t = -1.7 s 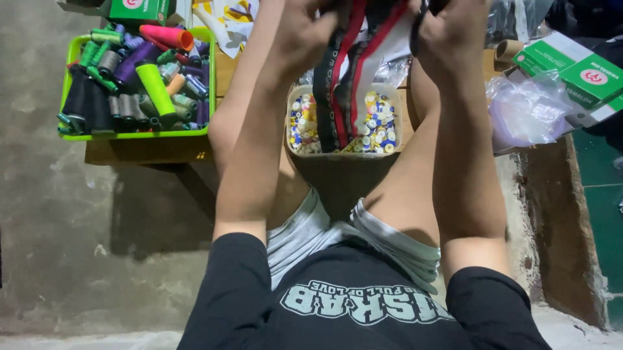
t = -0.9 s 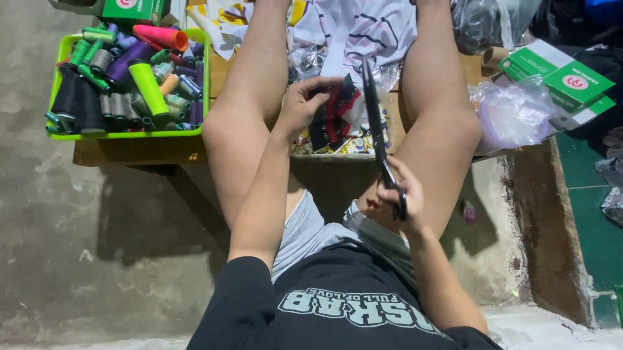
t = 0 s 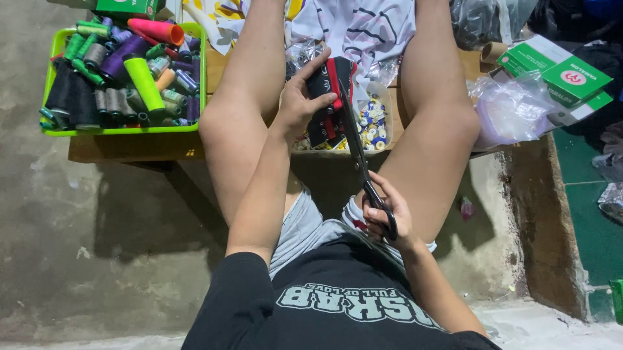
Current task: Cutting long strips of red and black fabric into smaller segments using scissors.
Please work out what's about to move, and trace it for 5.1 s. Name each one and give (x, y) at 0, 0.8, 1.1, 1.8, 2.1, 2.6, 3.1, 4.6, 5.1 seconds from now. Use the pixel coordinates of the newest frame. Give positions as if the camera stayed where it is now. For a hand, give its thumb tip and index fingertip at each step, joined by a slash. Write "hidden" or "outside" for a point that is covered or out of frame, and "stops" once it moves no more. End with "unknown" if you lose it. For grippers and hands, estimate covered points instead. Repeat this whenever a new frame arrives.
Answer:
left hand: (336, 95)/(328, 54) (337, 93)/(324, 48) (339, 95)/(325, 49) (342, 107)/(331, 55) (343, 107)/(332, 55) (344, 110)/(333, 56) (346, 113)/(335, 56) (345, 114)/(335, 56) (348, 118)/(340, 57)
right hand: (368, 210)/(364, 174) (350, 201)/(355, 164) stops

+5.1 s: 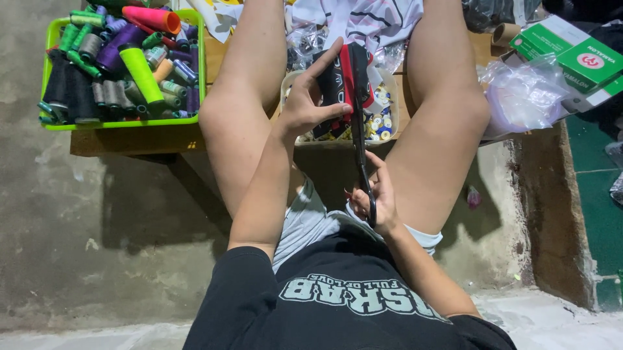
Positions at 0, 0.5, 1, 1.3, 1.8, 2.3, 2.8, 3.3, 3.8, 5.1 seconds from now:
left hand: (352, 107)/(342, 42) (350, 103)/(341, 41) (343, 86)/(333, 37) (340, 88)/(334, 39) (344, 89)/(338, 42) (345, 98)/(336, 42) (349, 102)/(341, 45) (347, 103)/(342, 45) (340, 85)/(342, 50) (348, 112)/(344, 46)

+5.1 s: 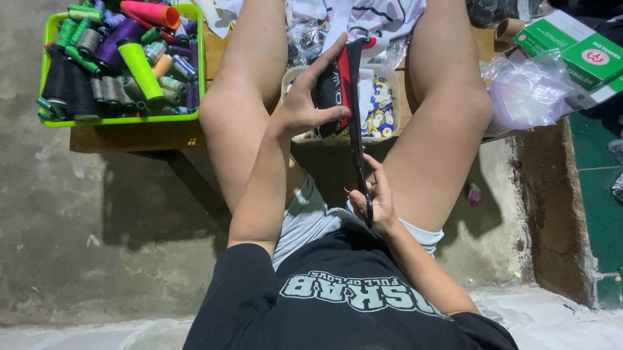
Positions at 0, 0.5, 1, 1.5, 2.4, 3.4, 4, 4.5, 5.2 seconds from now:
large black scissors: (356, 136) (349, 140) (435, 95) (381, 67) (398, 96) (491, 18) (405, 96) (415, 119) (357, 202)
red, black and white fabric strip: (339, 86) (331, 79) (339, 94) (364, 119) (369, 171) (344, 64) (349, 106) (376, 166) (370, 252)
left hand: (350, 109)/(346, 42) (318, 46)/(326, 24) (327, 71)/(353, 57) (344, 102)/(373, 88) (373, 240)/(395, 187) unknown
right hand: (350, 194)/(358, 158) (358, 198)/(372, 152) (414, 146)/(438, 105) (368, 121)/(380, 109) (362, 185)/(392, 141) (488, 12)/outside (388, 128)/(410, 103) (391, 182)/(417, 148) (356, 213)/(358, 186)

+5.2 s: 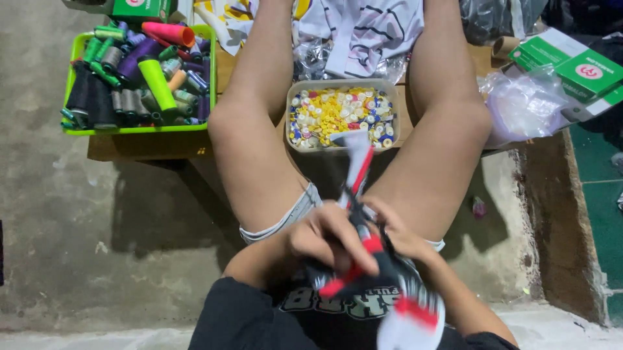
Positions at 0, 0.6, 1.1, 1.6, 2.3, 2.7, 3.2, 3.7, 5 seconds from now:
large black scissors: (358, 209) (423, 117) (395, 109) (403, 95) (414, 65) (402, 96) (401, 114) (410, 105) (408, 68)
red, black and white fabric strip: (370, 255) (389, 177) (358, 150) (364, 131) (366, 87) (356, 128) (374, 148) (372, 137) (357, 120)
left hand: (353, 256)/(385, 252) (363, 179)/(397, 139) (345, 127)/(359, 97) (345, 128)/(360, 92) (353, 96)/(364, 52) (340, 112)/(361, 101) (354, 131)/(362, 121) (357, 108)/(358, 105) (338, 114)/(353, 105)
right hand: (357, 220)/(360, 193) (390, 194)/(405, 168) (371, 141)/(392, 122) (378, 128)/(399, 110) (384, 108)/(410, 78) (380, 132)/(403, 112) (382, 157)/(403, 135) (383, 148)/(409, 125) (380, 101)/(404, 82)

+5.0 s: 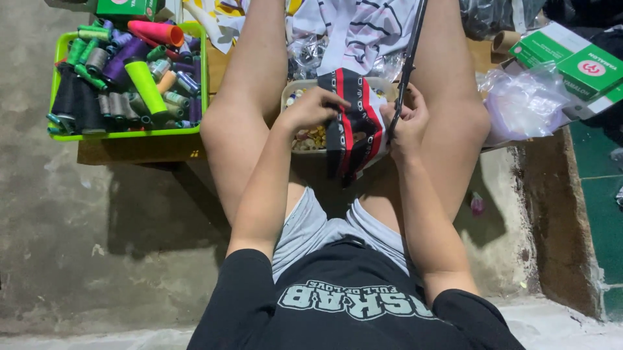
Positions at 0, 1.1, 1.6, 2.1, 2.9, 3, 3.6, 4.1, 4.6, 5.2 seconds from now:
large black scissors: (407, 68) (429, 67) (384, 155) (381, 158) (368, 161) (364, 156) (356, 140) stops
red, black and white fabric strip: (354, 122) (351, 129) (343, 120) stops
left hand: (335, 115)/(350, 106) (341, 96)/(358, 83) (339, 90)/(341, 56) (336, 78)/(340, 61) (343, 100)/(342, 53) (345, 101)/(344, 54) (343, 103)/(341, 49) (344, 105)/(344, 52) (344, 107)/(343, 52) (339, 87)/(346, 54)
right hand: (378, 102)/(402, 82) (389, 110)/(432, 80) (392, 205)/(390, 176) (384, 214)/(387, 182) (382, 207)/(371, 179) (373, 205)/(367, 174) (354, 189)/(357, 156) (353, 188)/(358, 156) stops

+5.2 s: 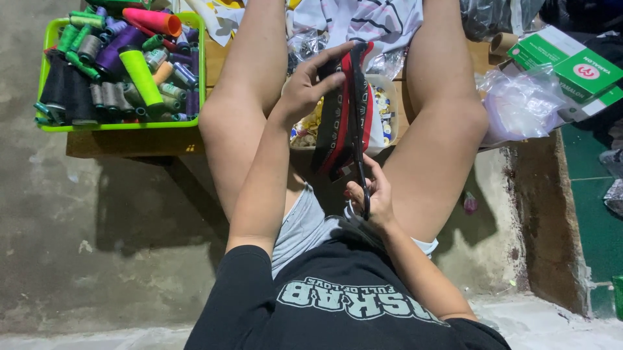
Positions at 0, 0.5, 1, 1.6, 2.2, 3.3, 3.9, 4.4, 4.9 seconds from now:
left hand: (343, 81)/(351, 48) (345, 89)/(344, 40) (353, 102)/(354, 46) (353, 102)/(355, 46) (347, 83)/(354, 51) (354, 102)/(355, 45) (357, 104)/(356, 45) (347, 78)/(356, 51) (355, 95)/(355, 46)

